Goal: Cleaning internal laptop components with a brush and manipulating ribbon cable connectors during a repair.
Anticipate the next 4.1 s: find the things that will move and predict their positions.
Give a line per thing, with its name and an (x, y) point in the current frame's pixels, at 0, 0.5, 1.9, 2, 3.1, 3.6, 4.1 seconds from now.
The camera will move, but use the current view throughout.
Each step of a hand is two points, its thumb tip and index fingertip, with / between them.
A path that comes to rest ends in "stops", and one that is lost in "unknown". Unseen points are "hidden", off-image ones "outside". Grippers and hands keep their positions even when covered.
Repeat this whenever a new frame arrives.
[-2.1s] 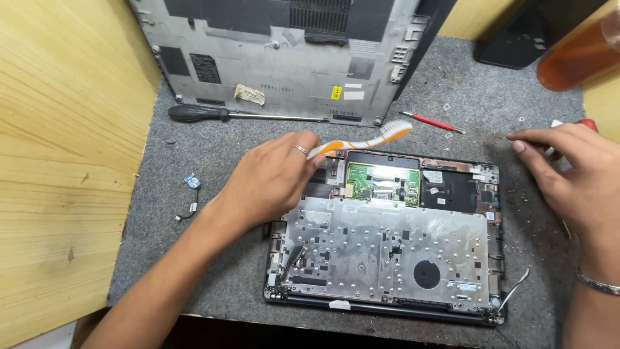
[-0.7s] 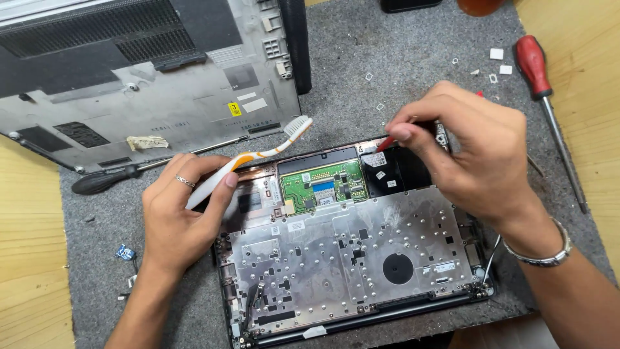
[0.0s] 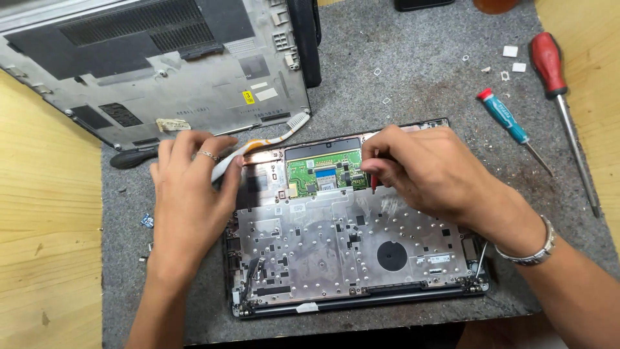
thin red precision screwdriver: (374, 174) (360, 167) (382, 181) (382, 180) (313, 181) (285, 179) (313, 191)
left hand: (238, 162)/(234, 144) (364, 176)/(360, 174) (394, 189)/(386, 178) (392, 184)/(389, 179) (314, 174)/(313, 175) (279, 166)/(278, 170) (305, 185)/(311, 187)
right hand: (366, 165)/(369, 159) (369, 178)/(359, 149) (376, 188)/(406, 188) (378, 189)/(393, 191) (400, 179)/(379, 166) (383, 219)/(372, 195) (356, 206)/(333, 177)

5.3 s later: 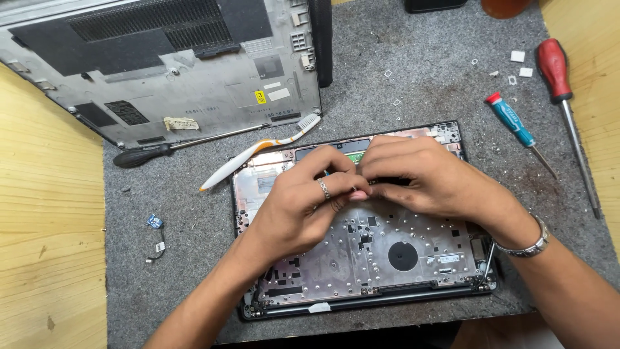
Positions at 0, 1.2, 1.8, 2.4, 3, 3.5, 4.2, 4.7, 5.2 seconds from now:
thin red precision screwdriver: (355, 190) hidden (356, 186) (363, 187) (369, 188) hidden hidden (278, 138) (287, 143)
left hand: (356, 189)/(369, 187) (377, 186)/(378, 193) (359, 183)/(366, 191) (374, 187)/(386, 188) (363, 185)/(377, 191) (380, 197)/(374, 202) (361, 215)/(364, 218) (283, 128)/(284, 143) (292, 130)/(291, 145)
right hand: (361, 192)/(366, 186) (359, 199)/(369, 197) (352, 196)/(372, 206) (368, 197)/(379, 197) (359, 197)/(374, 203) (361, 206)/(375, 203) (357, 209)/(376, 212) (378, 182)/(356, 179) (374, 203)/(366, 196)

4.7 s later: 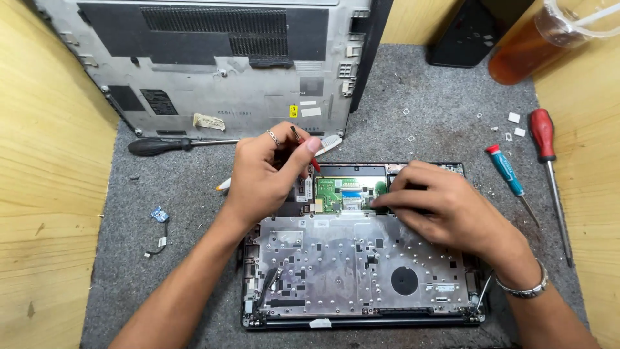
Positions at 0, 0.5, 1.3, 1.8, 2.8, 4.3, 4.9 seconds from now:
thin red precision screwdriver: (307, 151) (314, 157) (409, 137) (397, 154) (336, 199) (355, 212) (400, 158)
left hand: (314, 143)/(311, 157) (321, 146)/(316, 160) (276, 165)/(266, 149) (283, 161)/(277, 143) (345, 204)/(337, 204) (344, 211)/(353, 220) (299, 162)/(291, 158)
right hand: (391, 207)/(370, 201) (380, 226)/(373, 219) (421, 152)/(425, 141) (401, 175)/(405, 159) (393, 196)/(387, 185) (351, 216)/(363, 225) (390, 168)/(407, 180)

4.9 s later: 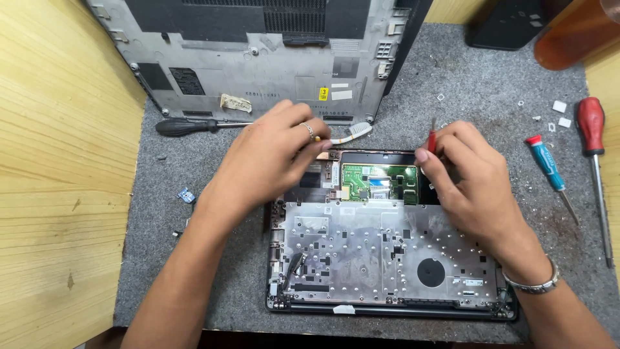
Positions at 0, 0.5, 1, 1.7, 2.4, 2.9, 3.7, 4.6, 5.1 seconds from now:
white and orange toothbrush: (310, 140) (311, 130) (290, 197) (273, 222) (309, 279) (243, 179) (241, 187) stops
thin red precision screwdriver: (432, 142) (426, 138) (416, 142) (411, 142) (410, 144) (423, 154) hidden hidden hidden
left hand: (326, 144)/(318, 139) (293, 141)/(310, 125) (268, 212)/(292, 191) (252, 238)/(273, 214) (301, 286)/(318, 265) (245, 184)/(238, 173) (358, 183)/(345, 182) (356, 194)/(353, 190) (349, 201)/(339, 200)
right hand: (421, 153)/(438, 166) (418, 150)/(428, 156) (412, 155)/(425, 161) (408, 157)/(421, 163) (409, 159)/(415, 160) (405, 166)/(400, 167) (356, 189)/(344, 187) (351, 189)/(353, 198) (340, 201)/(348, 200)

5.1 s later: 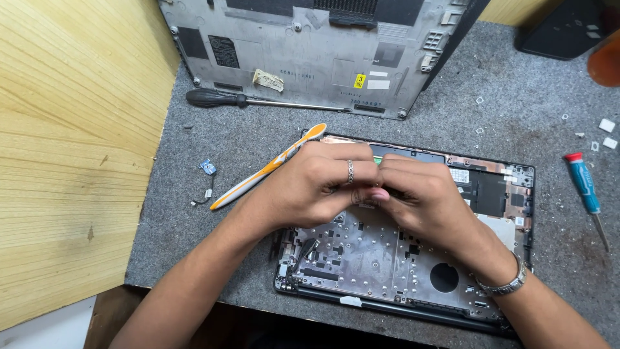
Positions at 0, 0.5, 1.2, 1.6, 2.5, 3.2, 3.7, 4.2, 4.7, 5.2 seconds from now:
white and orange toothbrush: (269, 168) (269, 168) (269, 168) (271, 166) (274, 163) (316, 220) (318, 229) (310, 179) (271, 164) (282, 136)
thin red precision screwdriver: hidden (379, 181) (382, 182) (319, 118) (258, 156) hidden hidden hidden (263, 169) (303, 171)
left hand: (381, 193)/(370, 191) (386, 189)/(374, 187) (379, 182)/(372, 185) (324, 92)/(312, 113) (275, 175)/(259, 172) (299, 234)/(323, 215) (308, 243)/(320, 226) (308, 188)/(299, 178) (269, 171)/(258, 166) (323, 201)/(295, 179)
right hand: (369, 193)/(375, 194) (375, 191)/(379, 198) (378, 186)/(386, 198) (376, 205)/(365, 189) (384, 195)/(380, 184) (385, 192)/(382, 180) (385, 193)/(383, 182) (390, 189)/(384, 182) (389, 192)/(382, 182) (386, 201)/(375, 184)

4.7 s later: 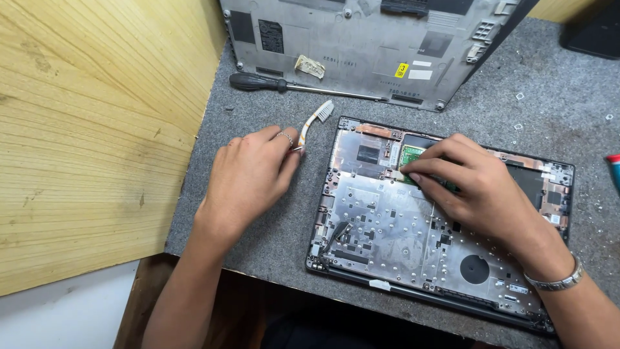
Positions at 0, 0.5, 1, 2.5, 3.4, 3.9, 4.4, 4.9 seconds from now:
white and orange toothbrush: (298, 147) (310, 120) (293, 105) (282, 111) stops
thin red precision screwdriver: (291, 151) (330, 156) (308, 131) (330, 152) (340, 155) (333, 151) (330, 174) (330, 175)
left hand: (296, 154)/(286, 149) (347, 186)/(321, 163) (323, 143)/(298, 139) (335, 136)/(337, 150) (346, 162)/(338, 158) (337, 156)/(336, 155) (339, 170)/(336, 166) (338, 174)/(333, 172)
right hand: (413, 180)/(407, 170) (409, 189)/(399, 172) (410, 184)/(402, 170) (407, 184)/(395, 170) (342, 166)/(340, 169) (338, 179)/(338, 166) (354, 191)/(342, 170) (355, 192)/(346, 174)

